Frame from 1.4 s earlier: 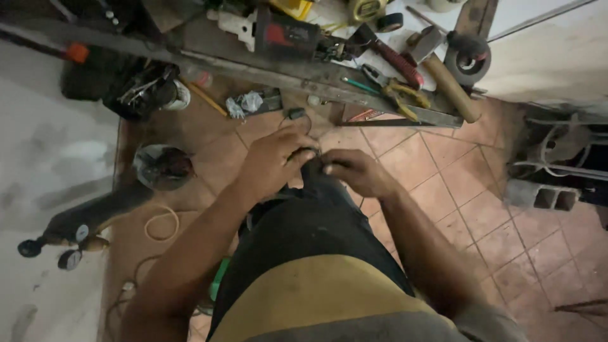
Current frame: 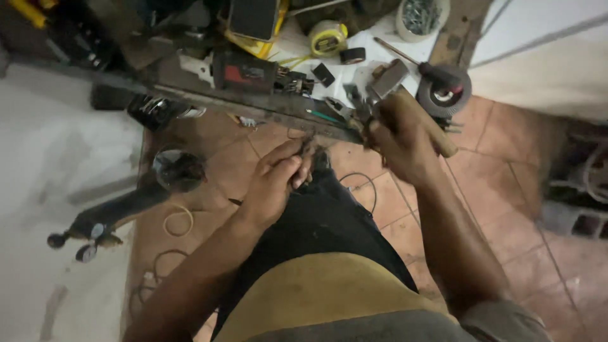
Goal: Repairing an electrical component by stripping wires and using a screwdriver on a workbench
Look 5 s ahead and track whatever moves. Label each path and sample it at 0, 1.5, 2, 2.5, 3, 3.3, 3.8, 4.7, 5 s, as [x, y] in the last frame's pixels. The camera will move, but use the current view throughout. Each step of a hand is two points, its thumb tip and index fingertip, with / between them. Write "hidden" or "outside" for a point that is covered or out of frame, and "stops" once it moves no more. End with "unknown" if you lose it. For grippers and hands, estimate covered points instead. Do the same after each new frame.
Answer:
red utility knife: [380, 112] [396, 206] [343, 224] [410, 139] [382, 72] [386, 82] stops
yellow-handled pliers: [353, 118] [353, 118] [353, 118] [353, 118] [353, 118] [347, 131] [334, 182] [317, 194] [350, 187]
black power cable: [306, 152] [291, 204] [309, 216] [302, 193] [305, 162] [304, 155] [298, 160] [289, 191] [269, 192]
left hand: [299, 158]/[311, 150] [280, 210]/[304, 212] [298, 220]/[319, 212] [288, 202]/[295, 225] [295, 173]/[309, 174] [293, 165]/[303, 167] [296, 167]/[300, 183] [291, 195]/[292, 196] [263, 183]/[267, 190]
right hand: [367, 129]/[373, 114] [384, 211]/[385, 205] [312, 213]/[323, 207] [392, 139]/[399, 138] [348, 96]/[364, 77] [352, 144]/[360, 115] [326, 198]/[328, 167] [310, 213]/[307, 199] [333, 198]/[340, 169]

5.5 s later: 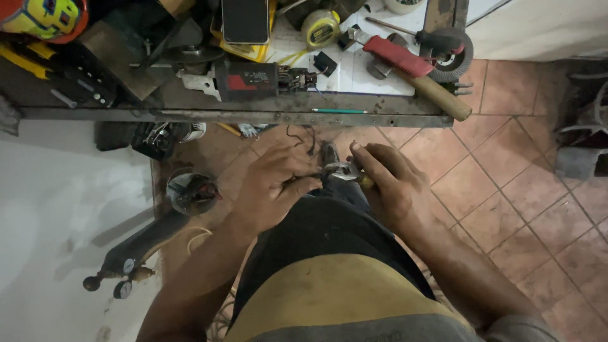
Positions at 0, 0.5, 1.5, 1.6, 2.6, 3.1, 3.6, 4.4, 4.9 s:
red utility knife: [393, 53] [393, 53] [393, 53] [386, 45] [357, 198] [348, 194] [350, 208] [352, 200] [380, 210]
yellow-handled pliers: [359, 177] [362, 182] [366, 103] stops
black power cable: [318, 175] [327, 171] [316, 147] [324, 144] [335, 182] [330, 181] [326, 186] [331, 186] [332, 194]
left hand: [324, 177]/[319, 175] [327, 176]/[328, 165] [307, 151]/[319, 157] [316, 155]/[328, 141] [327, 192]/[342, 169] [321, 192]/[337, 181] [315, 196]/[330, 169] [323, 201]/[340, 179] [319, 207]/[340, 184]
right hand: [362, 171]/[353, 151] [362, 181]/[353, 164] [358, 94]/[366, 75] [374, 65]/[386, 36] [345, 206]/[348, 179] [337, 201]/[345, 174] [341, 211]/[345, 184] [342, 207]/[347, 179] [365, 211]/[372, 187]

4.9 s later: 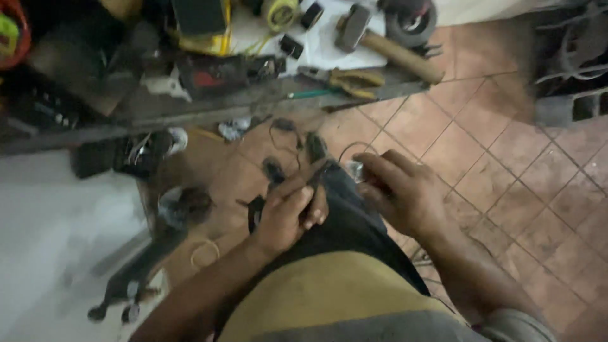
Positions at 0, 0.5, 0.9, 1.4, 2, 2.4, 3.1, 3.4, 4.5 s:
red utility knife: [371, 179] [353, 190] [446, 95] [349, 29] [380, 127] [403, 121] [429, 97] [419, 77] outside
black power cable: [320, 173] [325, 180] [324, 196] [317, 167] [348, 135] [364, 130] [384, 113] [389, 116] [282, 130]
left hand: [310, 189]/[327, 162] [319, 193]/[335, 168] [320, 207]/[345, 190] [310, 177]/[327, 154] [348, 142]/[350, 114] [363, 137]/[371, 120] [376, 128]/[385, 117] [378, 129]/[384, 120] [287, 129]/[296, 141]
right hand: [357, 184]/[360, 158] [343, 199]/[340, 169] [438, 114]/[440, 103] [334, 44]/[341, 27] [372, 143]/[375, 120] [391, 132]/[393, 112] [409, 112]/[393, 100] [395, 89]/[390, 98] [344, 94]/[341, 65]

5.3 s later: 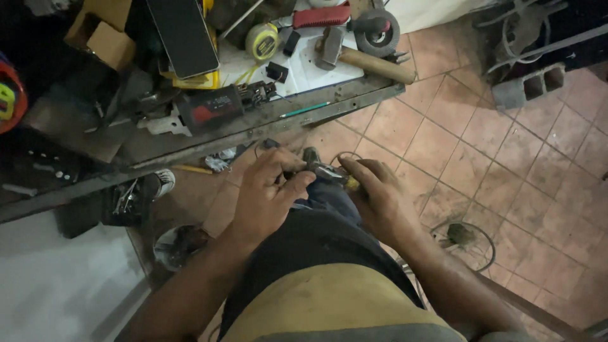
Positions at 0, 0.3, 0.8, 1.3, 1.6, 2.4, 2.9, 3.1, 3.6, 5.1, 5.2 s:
yellow-handled pliers: [346, 181] [348, 183] [345, 190] [351, 197] [350, 198] [356, 223] [368, 209] [360, 212] [354, 208] [361, 203] [361, 202]
black power cable: [302, 171] [303, 179] [305, 188] [309, 196] [306, 198] [311, 220] [316, 206] [310, 204] [314, 198] [317, 208] [317, 207]
left hand: [313, 172]/[306, 174] [317, 180]/[310, 182] [314, 191]/[307, 191] [315, 198]/[310, 195] [314, 205]/[303, 203] [318, 225]/[324, 192] [327, 218]/[317, 204] [334, 206]/[322, 198] [320, 195]/[311, 203] [320, 209]/[299, 218] [318, 210]/[306, 217]
right hand: [347, 191]/[342, 160] [349, 187]/[345, 163] [346, 195]/[342, 168] [350, 199]/[347, 175] [351, 199]/[346, 177] [342, 241]/[343, 214] [357, 220]/[364, 199] [356, 219]/[358, 200] [357, 213]/[356, 200] [368, 204]/[361, 183] [382, 215]/[359, 180]

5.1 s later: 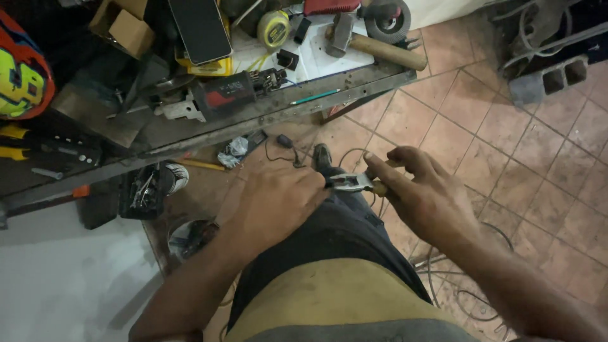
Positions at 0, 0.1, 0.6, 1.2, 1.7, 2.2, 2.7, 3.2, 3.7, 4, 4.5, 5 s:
yellow-handled pliers: [371, 182] [371, 182] [389, 177] [420, 135] [464, 51] [442, 82] [430, 122] [410, 146] [428, 131] [408, 131] [396, 138] [357, 167]
black power cable: [327, 184] [327, 184] [334, 186] [390, 135] [399, 103] [408, 73] [402, 111] [350, 164] [314, 182] [302, 134] [324, 138] [334, 164]
left hand: [329, 185]/[309, 194] [328, 187]/[315, 194] [325, 194]/[322, 216] [376, 139]/[373, 165] [321, 133]/[319, 141] [395, 95]/[397, 69] [389, 133]/[403, 111] [330, 161]/[340, 166] [277, 184]/[288, 195] [265, 143]/[270, 139] [348, 137]/[340, 155] [338, 161]/[329, 159]
right hand: [377, 181]/[370, 159] [392, 192]/[369, 157] [390, 179]/[389, 164] [414, 135]/[412, 123] [451, 68]/[446, 78] [440, 91]/[438, 71] [426, 138]/[420, 120] [408, 146]/[415, 134] [422, 124]/[431, 112] [399, 139]/[398, 123] [385, 164]/[381, 134] [356, 201]/[348, 156]

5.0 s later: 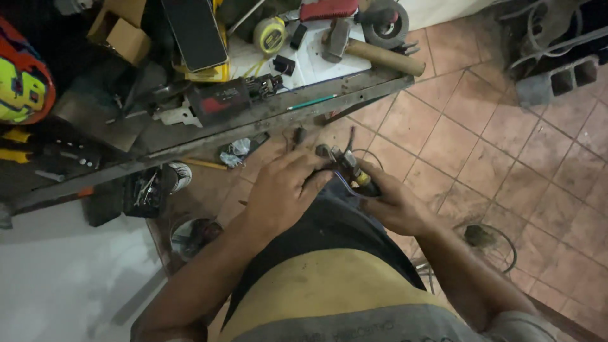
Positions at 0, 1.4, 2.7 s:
yellow-handled pliers: [353, 171] [342, 104] [377, 96]
black power cable: [329, 169] [305, 119] [354, 98]
left hand: [332, 167]/[324, 164] [308, 116]/[302, 115] [341, 80]/[346, 88]
right hand: [352, 205]/[345, 160] [343, 121]/[349, 118] [379, 105]/[361, 85]

